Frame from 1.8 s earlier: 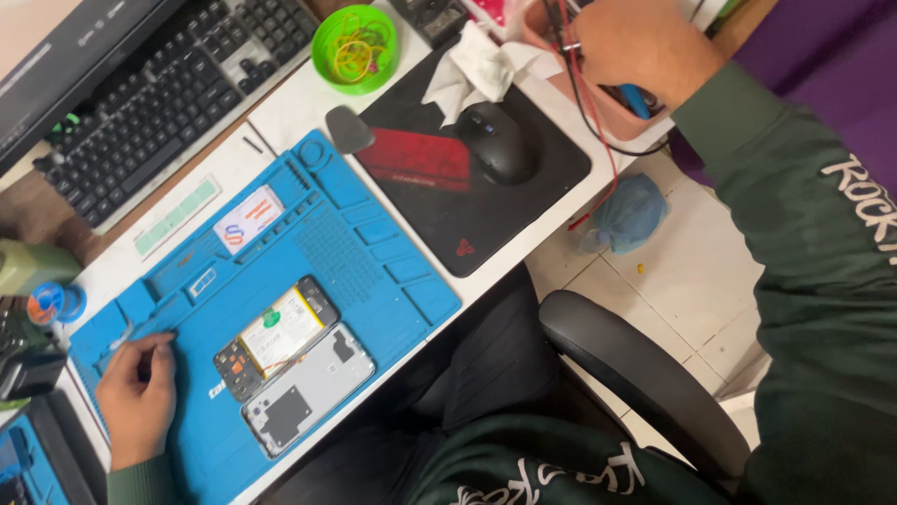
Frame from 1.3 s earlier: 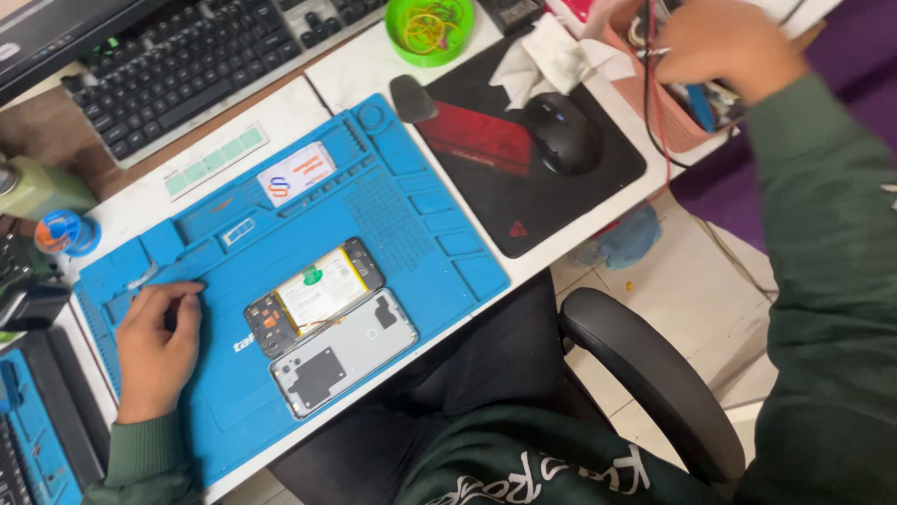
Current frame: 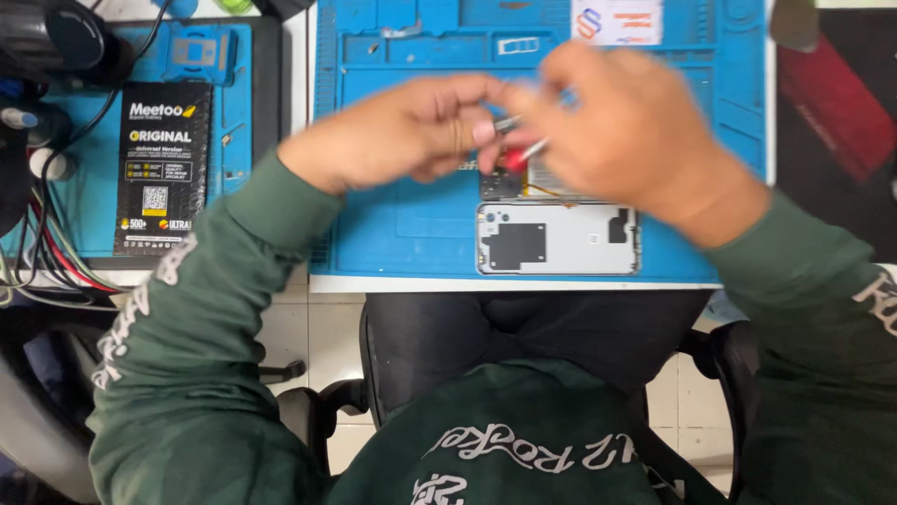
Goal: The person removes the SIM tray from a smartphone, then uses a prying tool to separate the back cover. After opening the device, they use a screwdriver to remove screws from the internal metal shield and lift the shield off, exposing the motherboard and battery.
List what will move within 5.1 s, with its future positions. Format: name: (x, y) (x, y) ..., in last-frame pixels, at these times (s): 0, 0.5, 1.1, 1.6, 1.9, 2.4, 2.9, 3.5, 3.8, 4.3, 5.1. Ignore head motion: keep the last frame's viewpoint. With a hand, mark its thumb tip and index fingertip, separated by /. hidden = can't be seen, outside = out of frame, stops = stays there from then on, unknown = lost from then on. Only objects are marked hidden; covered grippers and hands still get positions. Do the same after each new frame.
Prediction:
silver precision screwdriver with red cap: (540, 146) (588, 123) (558, 171) (571, 189) (566, 186) (568, 191) (542, 203) (452, 271) (446, 261) (592, 128) (566, 168)
metal tweezers: (498, 128) (461, 93) (465, 129) (474, 193) (486, 198) (487, 204) (482, 202) (463, 166) (464, 121) (476, 182) (453, 176)
left hand: (487, 121)/(513, 123) (463, 93)/(474, 84) (478, 131)/(477, 124) (483, 206)/(514, 181) (492, 209)/(522, 194) (493, 207)/(525, 198) (499, 212)/(525, 199) (485, 174)/(500, 163) (486, 127)/(498, 114) (493, 196)/(514, 179) (489, 200)/(516, 190)
right hand: (543, 129)/(529, 109) (568, 165)/(587, 81) (546, 211)/(551, 132) (560, 215)/(566, 173) (566, 210)/(571, 179) (576, 207)/(571, 182) (569, 194)/(560, 181) (512, 269)/(482, 256) (485, 307)/(463, 286) (584, 167)/(623, 60) (556, 203)/(562, 124)

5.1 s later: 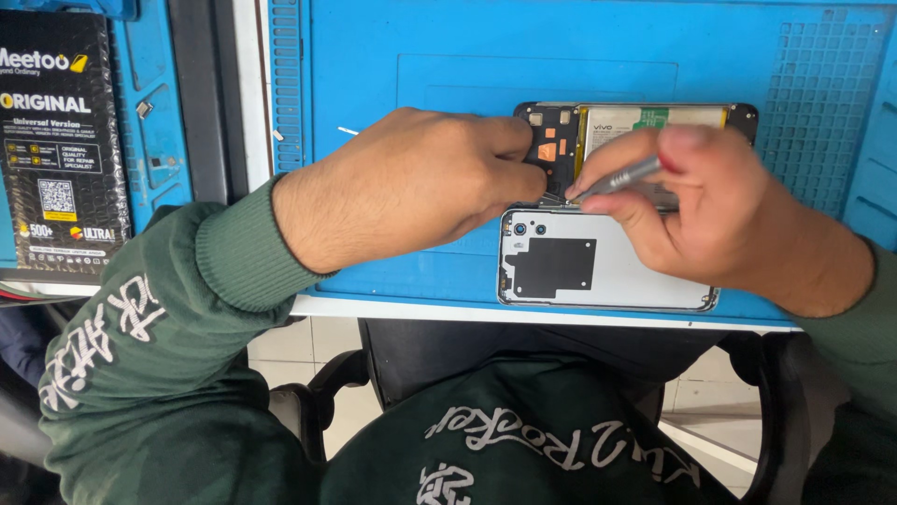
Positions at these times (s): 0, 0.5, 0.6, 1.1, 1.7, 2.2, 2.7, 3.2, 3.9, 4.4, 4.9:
silver precision screwdriver with red cap: (621, 178) (616, 209) (618, 213) (633, 179) (678, 84) (627, 133) (632, 109) (633, 119) (633, 125) (633, 132) (626, 131)
metal tweezers: (455, 167) (459, 167) (456, 169) (457, 172) (474, 118) (486, 53) outside (450, 135) stops
left hand: (504, 200)/(541, 188) (503, 203)/(547, 194) (503, 204)/(540, 192) (522, 212)/(553, 194) (508, 129)/(514, 111) unknown
right hand: (591, 204)/(632, 127) (619, 233)/(623, 211) (631, 219)/(636, 197) (601, 205)/(661, 102) (648, 112)/(753, 3) (585, 147)/(653, 96) (614, 132)/(654, 69) (649, 116)/(675, 62) (637, 144)/(672, 88) (624, 154)/(646, 97) (624, 142)/(638, 89)

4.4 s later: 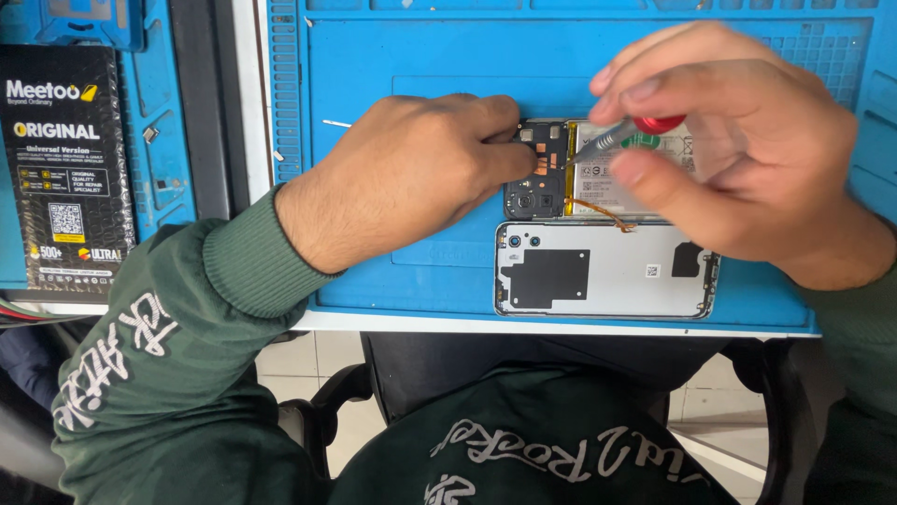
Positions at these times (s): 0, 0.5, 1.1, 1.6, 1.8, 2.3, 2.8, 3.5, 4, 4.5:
silver precision screwdriver with red cap: (615, 137) (609, 137) (655, 48) (650, 44) (632, 69) (636, 68) (627, 73) (614, 78) (626, 73) (630, 69)
metal tweezers: (442, 142) (440, 146) (474, 151) (463, 7) (453, 1) (459, 57) (446, 106) (447, 104) (452, 103) (454, 110)
left hand: (488, 169)/(528, 162) (494, 172)/(525, 163) (505, 157)/(515, 139) (506, 19)/outside (510, 12)/outside (495, 67)/(503, 48) (514, 134)/(524, 117) (521, 135)/(529, 120) stops
right hand: (609, 158)/(626, 104) (609, 147)/(617, 96) (650, 63)/outside (618, 74)/outside (599, 95)/(667, 16) (614, 91)/(654, 18) (615, 100)/(633, 50) (625, 82)/(626, 34) (615, 92)/(637, 15) (636, 81)/(648, 10)

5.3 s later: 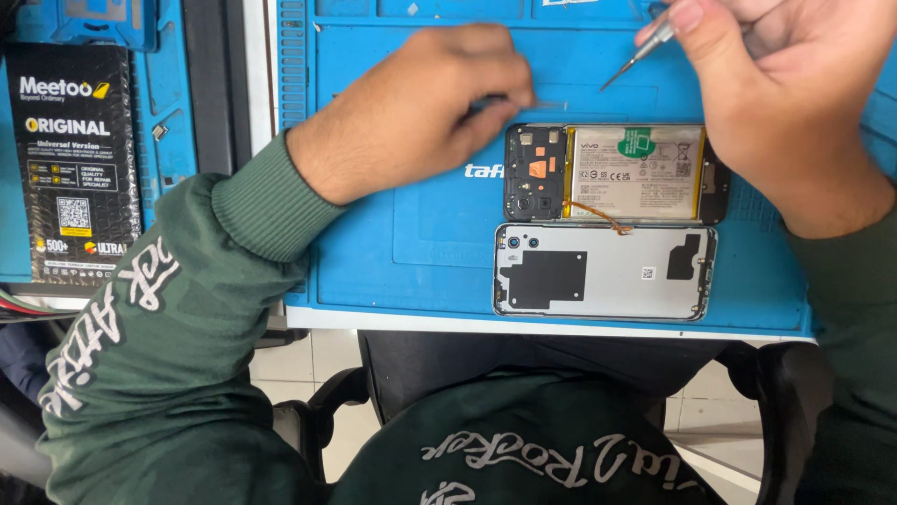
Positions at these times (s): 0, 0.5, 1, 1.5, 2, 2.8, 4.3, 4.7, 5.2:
silver precision screwdriver with red cap: (664, 31) (675, 6) (625, 39) (571, 38) (544, 73) (533, 73) (531, 59) (544, 65) (548, 58)
metal tweezers: (469, 102) (440, 12) (423, 34) (403, 59) (393, 99) stops
left hand: (510, 107)/(516, 95) (489, 15)/outside unknown
right hand: (707, 25)/(692, 24) outside (603, 63)/outside (549, 65)/outside (521, 93)/(552, 28) (534, 93)/(531, 38) (509, 88)/(504, 29) (506, 104)/(518, 28) (522, 91)/(517, 12)

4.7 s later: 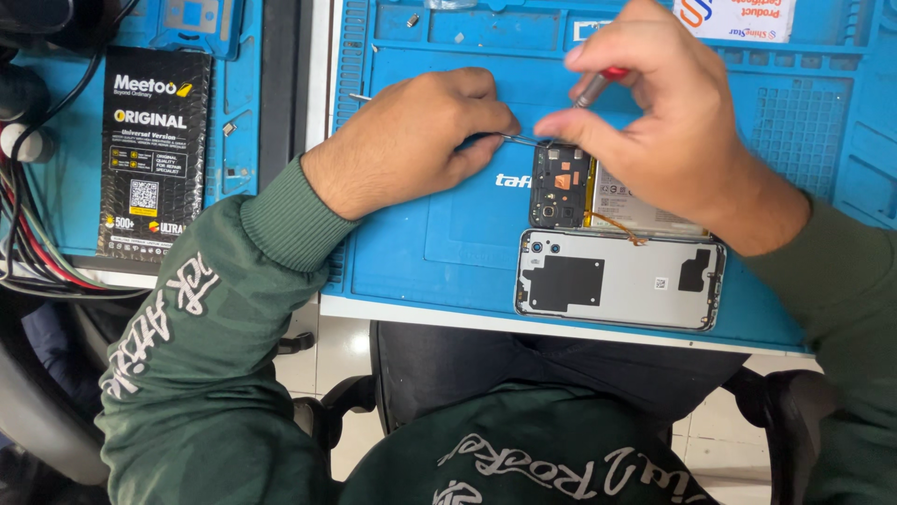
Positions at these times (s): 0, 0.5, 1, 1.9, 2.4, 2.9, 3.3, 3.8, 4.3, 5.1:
silver precision screwdriver with red cap: (587, 94) (592, 88) (591, 91) (598, 92) (595, 112) (583, 125) (576, 134) (566, 146) (557, 158) (572, 158)
metal tweezers: (448, 122) (449, 120) (450, 123) (450, 125) (450, 113) (443, 97) (456, 22) (463, 40) (436, 143) (444, 146)
left hand: (494, 148)/(510, 133) (496, 148)/(512, 133) (499, 146)/(514, 134) (503, 148)/(516, 135) (498, 135)/(511, 118) (493, 111)/(506, 95) (516, 30)/(524, 15) (516, 51)/(529, 32) (478, 179)/(500, 162) (492, 180)/(515, 162)
right hand: (549, 126)/(569, 61) (564, 115)/(570, 47) (572, 111)/(582, 63) (581, 102)/(624, 28) (576, 125)/(628, 42) (554, 158)/(585, 80) (523, 193)/(514, 189) (533, 171)/(542, 121) (557, 163)/(559, 112) (571, 167)/(569, 125)

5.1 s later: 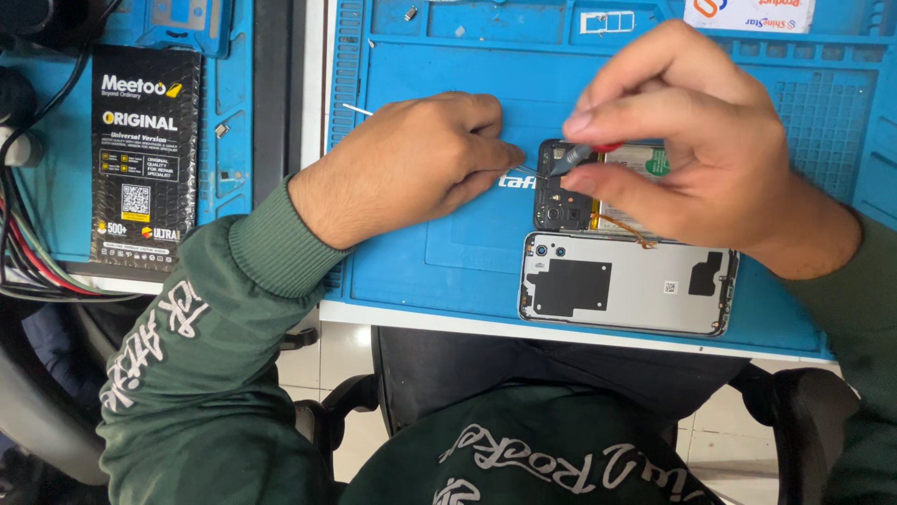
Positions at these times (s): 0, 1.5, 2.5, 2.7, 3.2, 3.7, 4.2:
silver precision screwdriver with red cap: (579, 156) (576, 180) (593, 157) (597, 152) (576, 180) hidden hidden
metal tweezers: (446, 143) (443, 126) (491, 9) (479, 41) (451, 154) stops
left hand: (495, 177)/(519, 158) (494, 151)/(509, 133) (552, 14)/outside (525, 62)/(534, 36) (497, 193)/(528, 182) (491, 192)/(529, 182) (492, 208)/(523, 185)
right hand: (578, 165)/(576, 122) (570, 182)/(571, 137) (554, 197)/(518, 178) (560, 173)/(570, 132) (578, 186)/(568, 157) (582, 196)/(564, 182) (584, 200)/(572, 183)

